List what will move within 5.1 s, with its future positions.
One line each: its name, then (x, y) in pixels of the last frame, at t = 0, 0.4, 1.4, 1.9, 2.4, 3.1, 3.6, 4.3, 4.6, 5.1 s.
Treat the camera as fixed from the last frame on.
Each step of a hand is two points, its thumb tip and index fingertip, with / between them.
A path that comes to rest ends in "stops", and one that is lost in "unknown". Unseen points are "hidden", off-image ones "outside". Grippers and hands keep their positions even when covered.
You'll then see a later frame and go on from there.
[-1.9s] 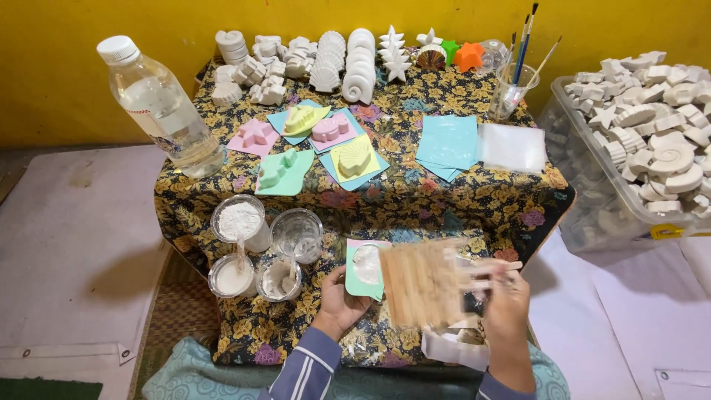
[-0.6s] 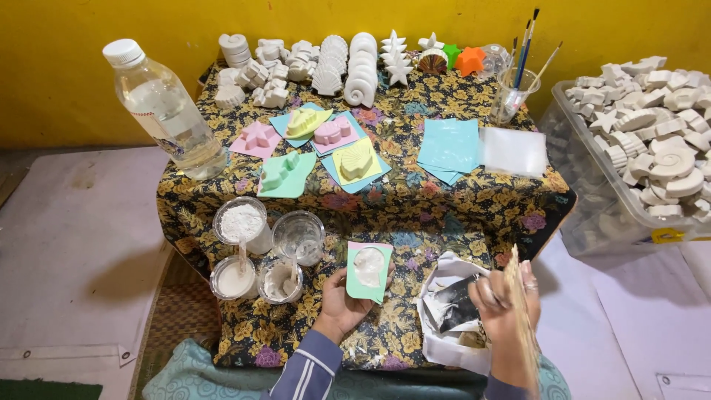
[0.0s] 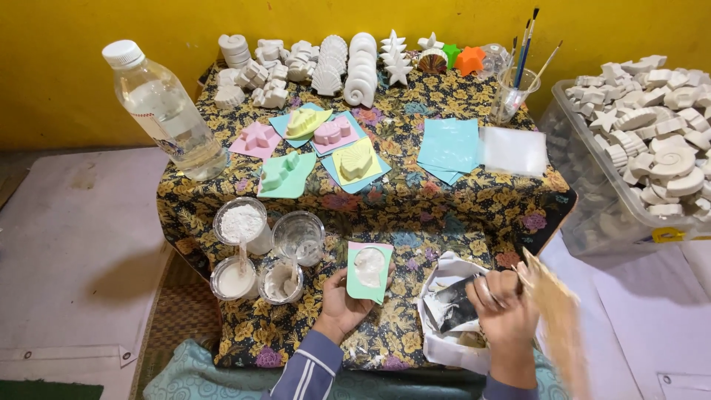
wooden popsicle-stick fan: (558, 322) (439, 279) (444, 302) (530, 329) (440, 308) (513, 336) (499, 348) (442, 323) (459, 318) (559, 338)
right hand: (520, 265)/(511, 307) (502, 262)/(493, 293) (511, 265)/(494, 271) (510, 272)/(481, 280) (512, 267)/(495, 291) (507, 272)/(500, 304) (517, 271)/(493, 299) (504, 272)/(494, 302) (520, 267)/(502, 282) (514, 277)/(514, 303)

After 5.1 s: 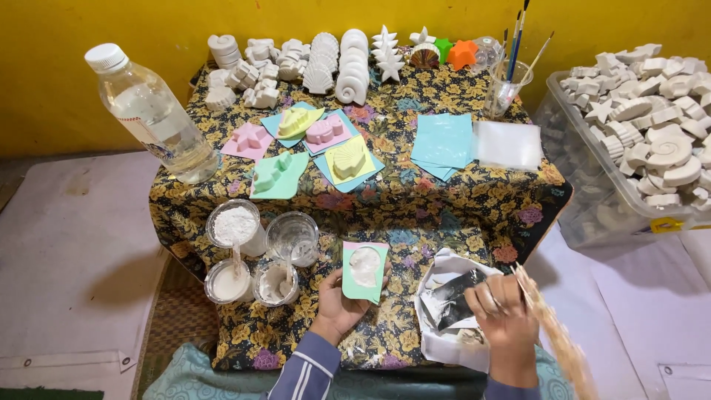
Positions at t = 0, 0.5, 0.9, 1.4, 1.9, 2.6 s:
wooden popsicle-stick fan: (555, 331) (464, 338) (432, 321) (555, 332) (453, 338) (439, 304)
right hand: (510, 271)/(509, 297) (510, 273)/(495, 285) (500, 270)/(490, 293) (517, 274)/(507, 303) (516, 276)/(504, 303) (518, 269)/(503, 287)

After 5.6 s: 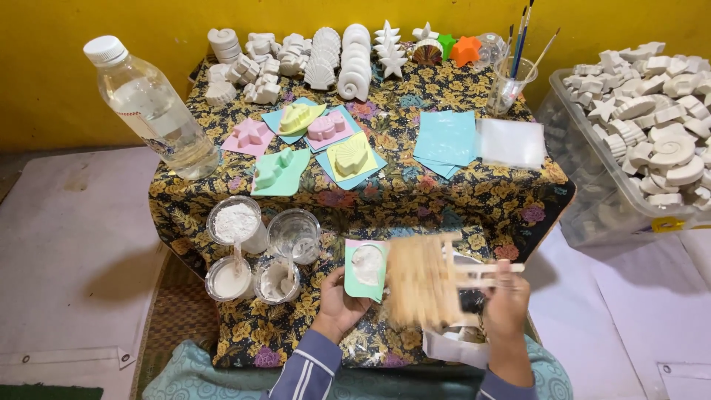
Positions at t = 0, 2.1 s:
right hand: (502, 264)/(482, 281) (515, 268)/(500, 271)

